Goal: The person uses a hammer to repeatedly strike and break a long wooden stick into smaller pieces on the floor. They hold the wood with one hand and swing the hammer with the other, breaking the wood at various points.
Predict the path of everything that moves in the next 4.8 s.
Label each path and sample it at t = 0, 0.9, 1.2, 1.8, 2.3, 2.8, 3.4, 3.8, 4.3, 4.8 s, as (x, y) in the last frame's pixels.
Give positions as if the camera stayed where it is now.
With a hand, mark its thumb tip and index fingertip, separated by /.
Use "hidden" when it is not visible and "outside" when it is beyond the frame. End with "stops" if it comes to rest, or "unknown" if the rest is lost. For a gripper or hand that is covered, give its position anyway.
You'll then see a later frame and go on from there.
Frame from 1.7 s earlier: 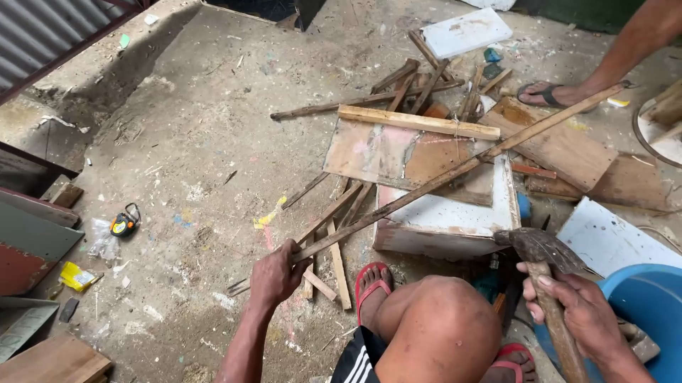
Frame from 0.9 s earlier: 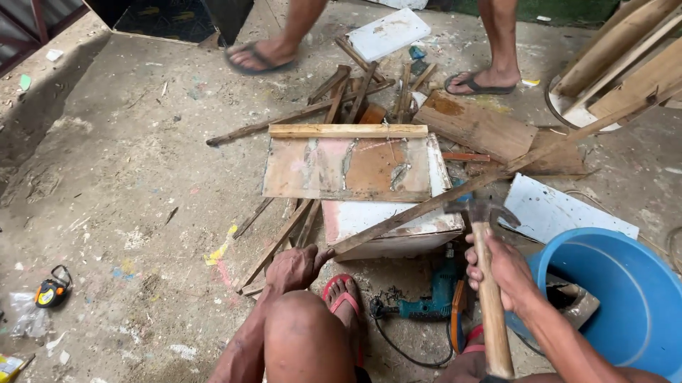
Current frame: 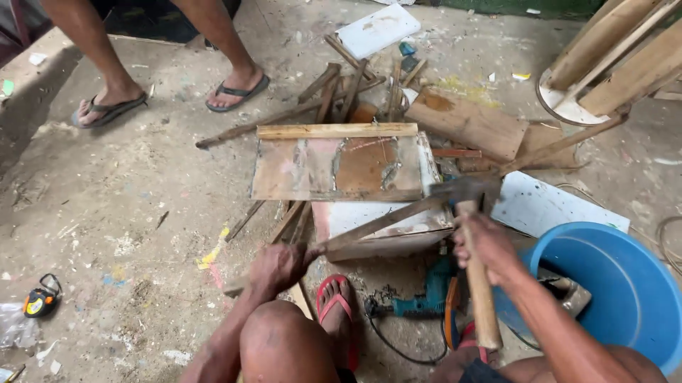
claw hammer with wooden handle: (475, 255) (556, 261) (519, 263) (529, 274) (564, 243) (584, 249) (538, 240) (568, 258) (548, 262) (487, 263)
long dark wooden stick: (432, 202) (421, 215) (419, 211) (424, 215) (421, 204) (423, 213) (413, 201) (407, 202) (407, 198) (403, 208)
left hand: (316, 250)/(295, 265) (403, 229)/(380, 224) (397, 211)/(383, 215) (402, 221)/(382, 217) (402, 211)/(388, 201) (400, 216)/(385, 213) (388, 214)/(381, 212) (388, 206)/(382, 202) (390, 207)/(375, 201) (386, 225)/(378, 219)
right hand: (464, 216)/(457, 221) (560, 244)/(541, 240) (521, 235)/(510, 232) (521, 244)/(510, 245) (554, 241)/(533, 253) (575, 234)/(557, 240) (523, 237)/(512, 240) (568, 234)/(554, 236) (552, 242)/(531, 236) (481, 237)/(473, 243)

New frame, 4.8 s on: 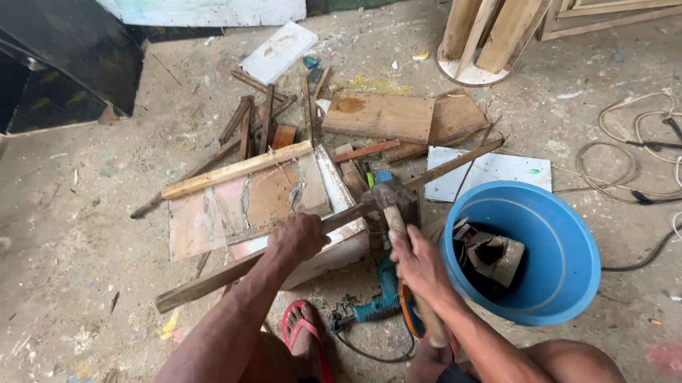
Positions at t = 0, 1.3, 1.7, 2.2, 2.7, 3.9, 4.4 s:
claw hammer with wooden handle: (410, 255) (389, 261) (428, 248) (390, 263) (420, 253) (404, 260) (397, 253)
long dark wooden stick: (336, 221) (329, 224) (325, 229) (333, 236) (335, 229) (341, 223) (334, 227)
left hand: (322, 242)/(317, 238) (321, 229)/(318, 223) (322, 234)/(320, 231) (328, 229)/(324, 231) (329, 227)/(329, 224) (331, 229)/(326, 230) (328, 229)/(324, 225)
right hand: (395, 234)/(398, 239) (383, 256)/(390, 243) (404, 228)/(408, 238) (387, 258)/(393, 242) (398, 235)/(407, 243) (388, 251)/(403, 246) (386, 252)/(401, 244)

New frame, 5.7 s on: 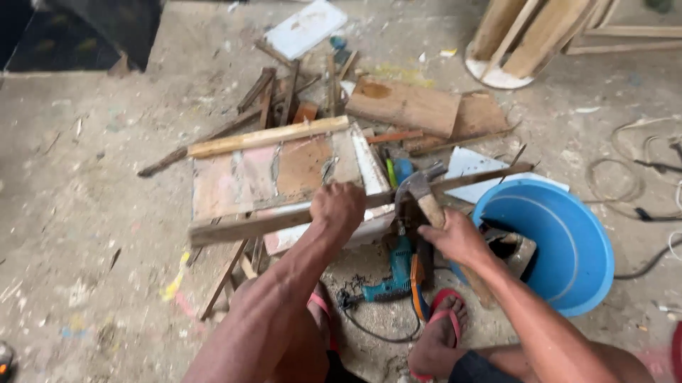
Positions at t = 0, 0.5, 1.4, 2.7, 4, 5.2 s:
claw hammer with wooden handle: (447, 229) (442, 210) (416, 219) (460, 201) (468, 228) (482, 250)
long dark wooden stick: (364, 202) (359, 190) (365, 188) (361, 197) (364, 206) (378, 204)
left hand: (347, 204)/(344, 206) (338, 203)/(332, 200) (328, 216)/(315, 200) (335, 206)/(335, 213) (349, 211)/(344, 206) (366, 218)/(359, 207)
right hand: (415, 229)/(433, 226) (427, 231)/(431, 227) (400, 234)/(410, 231) (452, 219)/(459, 208) (444, 207)/(451, 206) (460, 219)/(449, 220)

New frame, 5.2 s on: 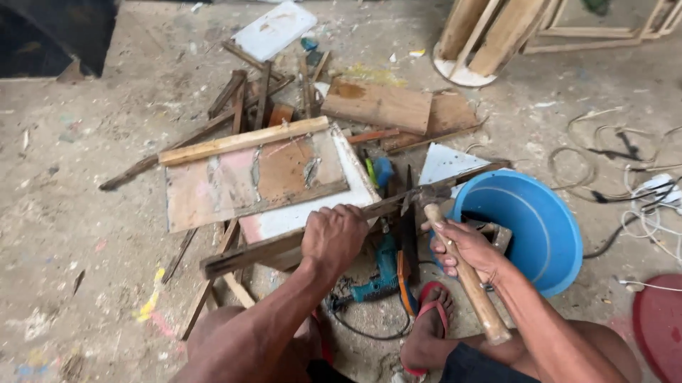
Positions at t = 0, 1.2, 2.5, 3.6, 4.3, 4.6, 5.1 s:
claw hammer with wooden handle: (458, 255) (448, 241) (444, 243) (447, 239) (453, 245) (455, 230) (457, 246)
right hand: (437, 227)/(426, 228) (427, 225)/(430, 205) (420, 246)/(435, 240) (425, 232)/(434, 233) (435, 240)/(438, 214) (436, 238)/(435, 231) (436, 243)/(439, 224)

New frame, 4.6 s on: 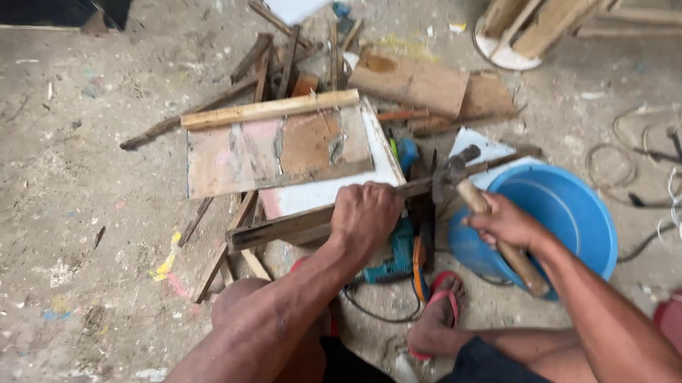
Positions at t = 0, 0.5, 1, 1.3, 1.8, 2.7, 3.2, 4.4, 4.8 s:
claw hammer with wooden handle: (490, 220) (492, 237) (496, 221) (497, 238) (447, 268) (440, 267) (480, 232) (497, 207) (505, 218)
long dark wooden stick: (384, 195) (387, 197) (386, 198) (387, 194) (390, 196) (374, 193) (377, 195) (389, 195) (392, 206)
left hand: (375, 206)/(369, 208) (379, 202)/(375, 205) (375, 209)/(370, 207) (367, 197)/(365, 194) (359, 197)/(356, 197) (351, 197)/(344, 205) (368, 190)/(358, 196) (376, 195)/(367, 203) (377, 200)/(370, 207)
right hand: (468, 226)/(467, 218) (470, 232)/(475, 212) (476, 221)/(475, 217) (483, 223)/(476, 203) (437, 228)/(430, 234) (436, 229)/(430, 233) (445, 212)/(461, 215) (467, 199)/(469, 192) (465, 192)/(464, 188)

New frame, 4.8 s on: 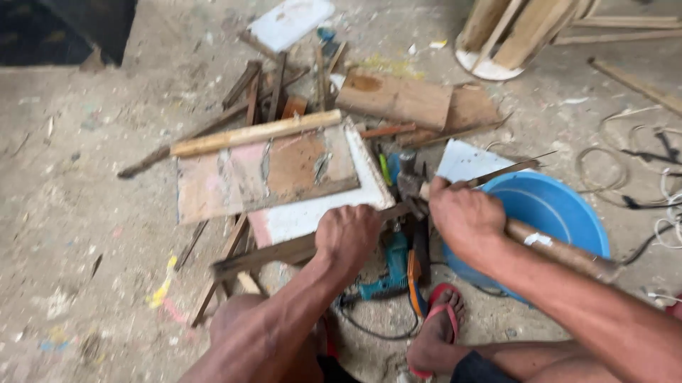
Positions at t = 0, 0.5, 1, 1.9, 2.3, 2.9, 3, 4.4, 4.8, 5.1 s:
claw hammer with wooden handle: (490, 221) (486, 214) (464, 210) (437, 233) (421, 240) (486, 256) (485, 270) (244, 295) (232, 297) (215, 283)
long dark wooden stick: (377, 218) (374, 209) (367, 215) (373, 202) (364, 203) (409, 172) (394, 174) (162, 219) (175, 226) (167, 225)
left hand: (361, 214)/(356, 220) (358, 223)/(358, 225) (350, 221)/(347, 224) (346, 206)/(335, 209) (337, 213)/(322, 215) (331, 227)/(313, 226) (313, 231)/(292, 236) (196, 335)/(224, 334) (216, 325)/(232, 333) (221, 321)/(218, 329)
right hand: (448, 198)/(448, 194) (444, 194)/(443, 193) (445, 209)/(447, 193) (419, 221)/(422, 218) (406, 226)/(412, 226) (451, 222)/(444, 224) (453, 241)/(448, 241) (240, 303)/(245, 306) (218, 309)/(233, 300) (190, 299)/(206, 289)

